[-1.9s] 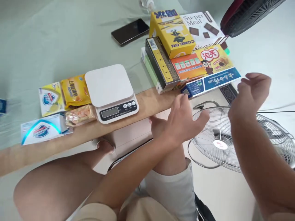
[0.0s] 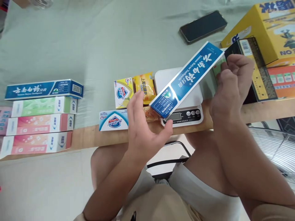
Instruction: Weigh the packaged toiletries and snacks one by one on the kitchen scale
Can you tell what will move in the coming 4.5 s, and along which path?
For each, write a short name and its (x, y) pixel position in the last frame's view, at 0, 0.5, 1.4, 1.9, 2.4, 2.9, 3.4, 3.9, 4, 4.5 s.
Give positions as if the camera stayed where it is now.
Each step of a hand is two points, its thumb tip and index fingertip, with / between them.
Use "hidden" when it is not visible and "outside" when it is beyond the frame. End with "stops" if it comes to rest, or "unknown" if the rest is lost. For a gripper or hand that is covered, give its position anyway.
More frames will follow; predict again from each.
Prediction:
blue Yunnan Baiyao toothpaste box: (187, 80) (188, 81) (32, 93) (33, 82) (34, 85) (40, 84) (45, 82) (37, 84) stops
left hand: (166, 120)/(147, 90) (167, 118)/(156, 92) (6, 130)/outside (39, 123)/(23, 111) (40, 122)/(31, 111) (40, 122)/(38, 109) (40, 120)/(36, 109) outside outside (225, 102)/(227, 97)
right hand: (221, 77)/(225, 61) (214, 73)/(221, 56) (5, 93)/(75, 72) (32, 83)/(48, 77) (43, 102)/(38, 83) (45, 106)/(46, 84) (44, 107)/(48, 84) outside outside/(17, 114) outside

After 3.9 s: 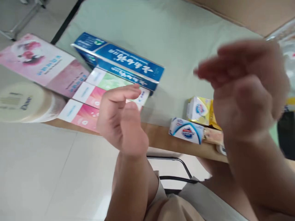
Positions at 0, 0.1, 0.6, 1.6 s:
black and gold box: (287, 134) (287, 134) (287, 134) (258, 118)
left hand: (133, 101)/(145, 103) (166, 103)/(176, 107) outside (284, 152)/(262, 124)
right hand: (229, 80)/(209, 58) outside/(264, 118) outside (294, 150)/(289, 137)

